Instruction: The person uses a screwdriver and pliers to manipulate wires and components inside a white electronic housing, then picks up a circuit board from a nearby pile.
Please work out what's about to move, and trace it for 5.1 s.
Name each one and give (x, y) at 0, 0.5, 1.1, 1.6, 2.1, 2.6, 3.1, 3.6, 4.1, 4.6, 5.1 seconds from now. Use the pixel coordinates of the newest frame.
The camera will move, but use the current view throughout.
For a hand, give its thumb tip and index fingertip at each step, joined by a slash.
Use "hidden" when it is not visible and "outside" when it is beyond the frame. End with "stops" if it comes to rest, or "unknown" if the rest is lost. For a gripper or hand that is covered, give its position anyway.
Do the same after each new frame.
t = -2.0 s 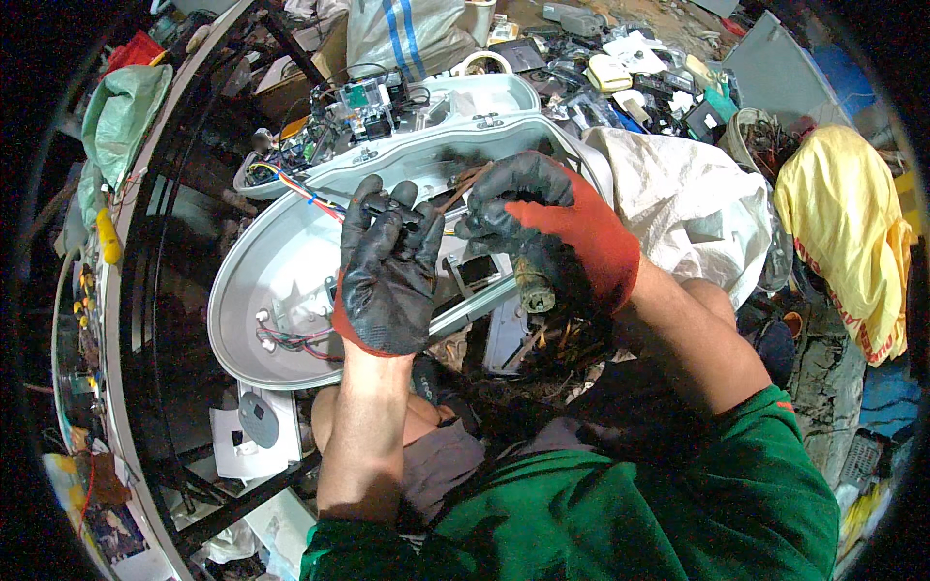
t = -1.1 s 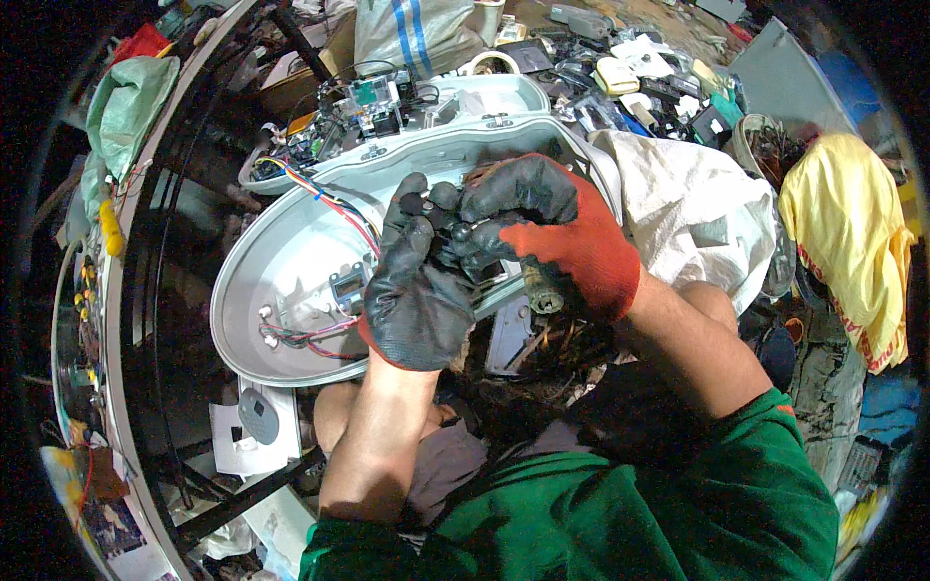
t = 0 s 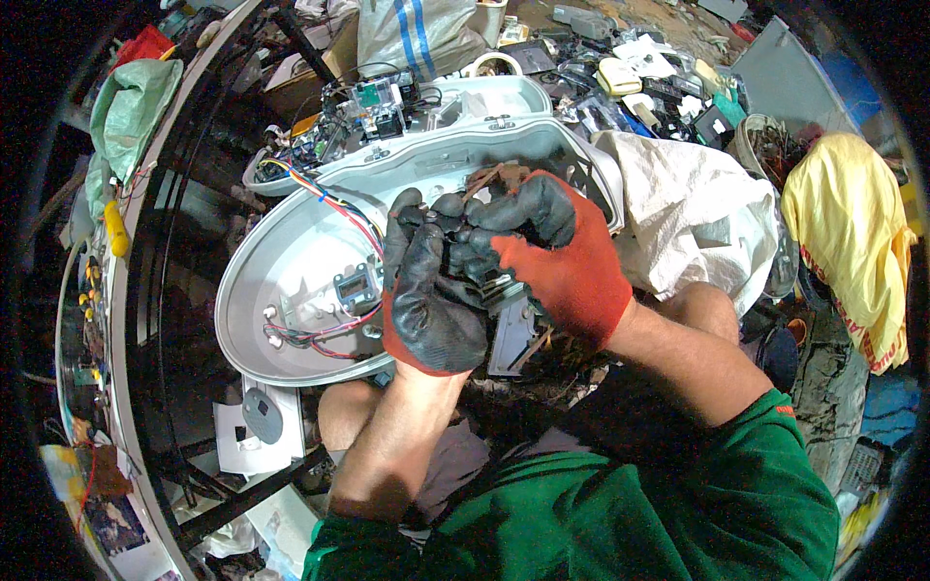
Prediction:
left hand: (429, 237)/(416, 199) (440, 236)/(421, 197) (429, 227)/(434, 209) (424, 242)/(421, 221) (406, 226)/(412, 209) (418, 241)/(418, 219) (415, 231)/(409, 205) (427, 230)/(426, 208) (424, 232)/(419, 193) (452, 239)/(411, 171) (442, 247)/(438, 170)
right hand: (491, 244)/(496, 221) (496, 239)/(503, 222) (516, 249)/(509, 211) (498, 259)/(503, 220) (488, 240)/(476, 223) (511, 256)/(508, 249) (489, 275)/(484, 241) (494, 275)/(490, 215) (501, 255)/(484, 234) (508, 251)/(490, 231) (526, 251)/(496, 224)

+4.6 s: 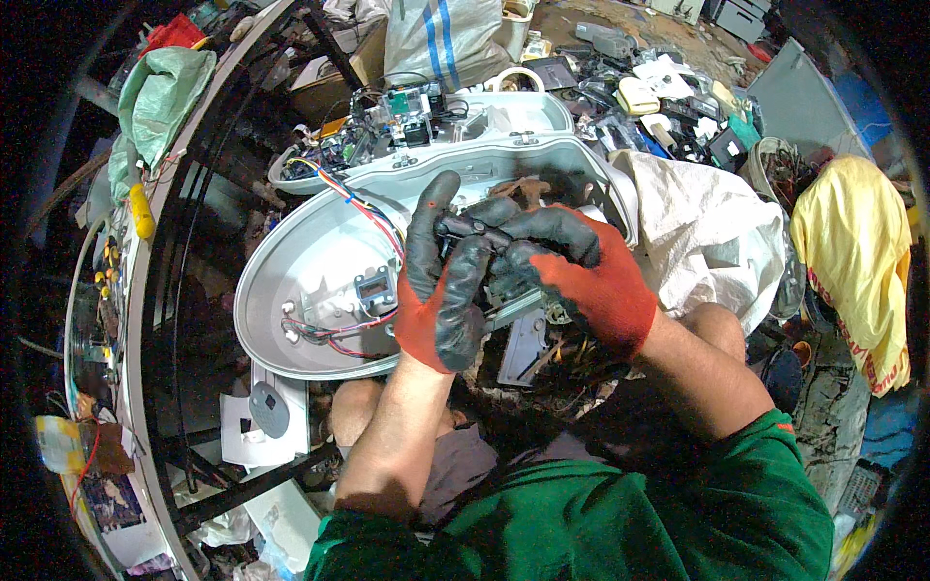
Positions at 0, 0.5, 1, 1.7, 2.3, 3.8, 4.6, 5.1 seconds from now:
small black component with metal shaft: (472, 231) (491, 228) (478, 218) (510, 249) (505, 260) (503, 245) (489, 247) (494, 256)
left hand: (480, 247)/(443, 181) (472, 253)/(467, 182) (462, 237)/(462, 203) (497, 267)/(507, 244) (488, 266)/(497, 248) (489, 266)/(482, 222) (458, 260)/(459, 217) (453, 271)/(447, 219)
right hand: (530, 262)/(514, 242) (546, 262)/(519, 236) (539, 232)/(529, 200) (569, 272)/(542, 236) (564, 283)/(543, 224) (548, 256)/(539, 236) (528, 279)/(520, 261) (530, 294)/(515, 258)

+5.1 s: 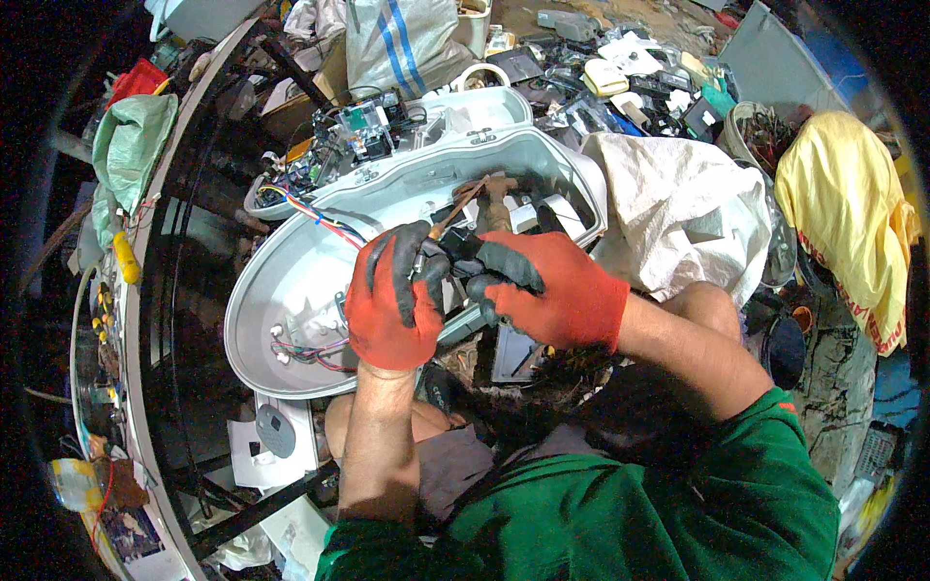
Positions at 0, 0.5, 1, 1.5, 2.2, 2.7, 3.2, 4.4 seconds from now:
small black component with metal shaft: (450, 261) (447, 266) (442, 255) (440, 268) (422, 241) (446, 239) (491, 260) (486, 260)
left hand: (414, 281)/(401, 231) (403, 261)/(413, 245) (381, 240)/(418, 233) (380, 241)/(420, 241) (391, 240)/(396, 215) (428, 247)/(434, 216) (472, 253)/(466, 228) (457, 274)/(440, 254)
right hand: (490, 296)/(473, 261) (486, 319)/(459, 267) (486, 306)/(460, 248) (487, 317)/(457, 256) (487, 296)/(469, 252) (490, 284)/(482, 249) (523, 280)/(498, 248) (528, 297)/(521, 250)

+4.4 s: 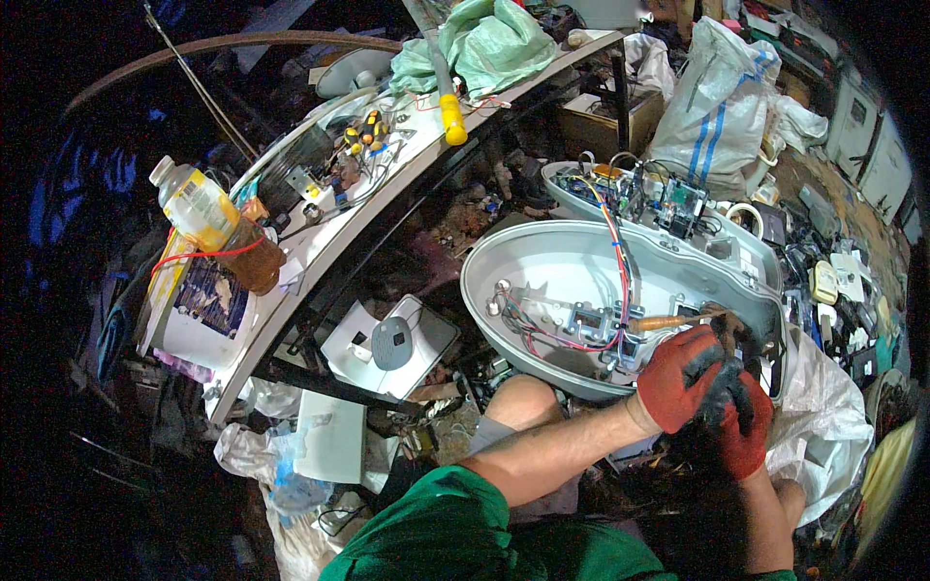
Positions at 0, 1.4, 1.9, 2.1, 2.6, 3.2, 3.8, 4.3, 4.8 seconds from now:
small black component with metal shaft: (725, 370) (664, 357) (501, 232) (319, 121) (282, 141) hidden hidden hidden hidden
left hand: (710, 366)/(711, 346) (652, 373)/(649, 340) (491, 237)/(465, 216) (321, 137)/(305, 121) (284, 176)/(279, 168) (294, 195)/(290, 181) (544, 319)/(561, 289) (631, 345)/(633, 328) (653, 345)/(662, 319)
right hand: (723, 412)/(740, 380) (712, 386)/(708, 363) (764, 338)/(785, 284) (804, 160)/(808, 124) (828, 158)/(822, 122) (766, 390)/(779, 349) (763, 390)/(775, 348) stops

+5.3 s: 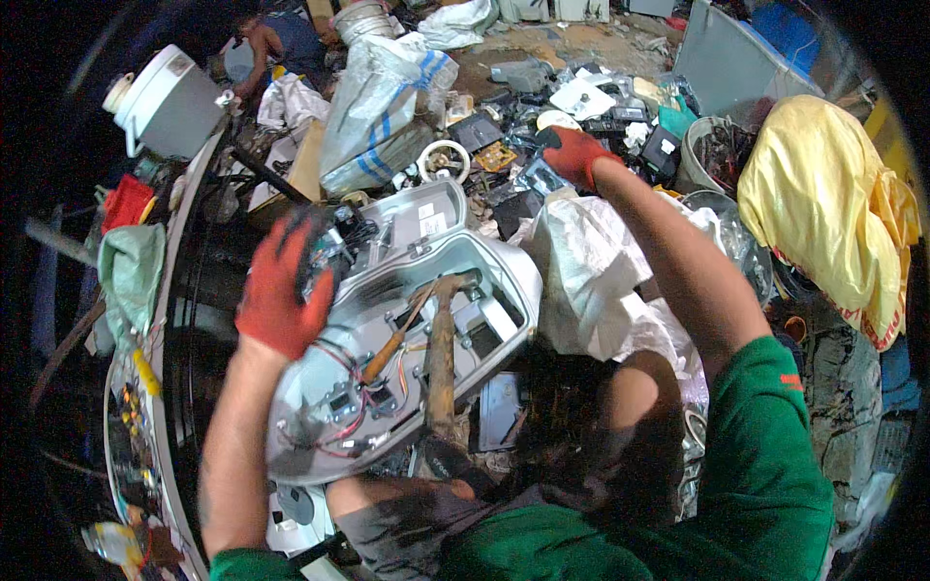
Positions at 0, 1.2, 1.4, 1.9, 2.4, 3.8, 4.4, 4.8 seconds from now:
yellow circuit board: (496, 155) (496, 155) (496, 155) (497, 159) (501, 162) (507, 62) (427, 20) (374, 137)
white woven sack with blue stripes: (384, 113) (384, 113) (384, 113) (384, 113) (384, 113) (410, 92) (398, 118) (395, 119)
left hand: (333, 269)/(316, 215) (441, 221)/(420, 189) (439, 213)/(422, 188) (443, 213)/(428, 187) (447, 211)/(435, 184) (400, 69)/(423, 35) (392, 160)/(407, 144) (374, 166)/(377, 153)
right hand: (551, 153)/(549, 140) (520, 175)/(518, 156) (516, 178)/(513, 156) (511, 176)/(508, 156) (513, 180)/(513, 165) (519, 66)/(525, 65) (440, 44)/(471, 23) (441, 114)/(447, 98)

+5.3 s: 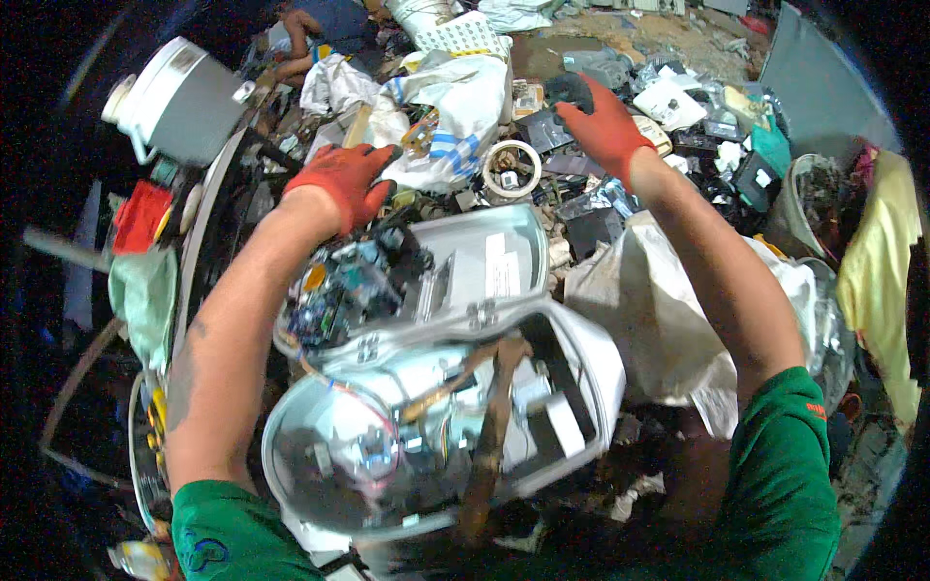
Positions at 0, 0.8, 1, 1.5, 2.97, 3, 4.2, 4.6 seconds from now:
rusty claw hammer: (493, 428) (493, 428) (493, 428) (512, 389) (529, 423) (526, 419) (512, 396) (506, 402)
left hand: (379, 189)/(381, 152) outside/(333, 573) (305, 505)/(306, 486) (386, 405)/(367, 375) (312, 430)/(320, 418) (311, 436)/(317, 423) (241, 467)/(240, 445) (155, 508)/(146, 484)
right hand: (559, 102)/(563, 82) (553, 534)/(533, 500) (501, 517)/(461, 485) (502, 459)/(505, 419) (529, 513)/(502, 463) (532, 517)/(503, 464) (533, 504)/(492, 447) (531, 505)/(506, 449)

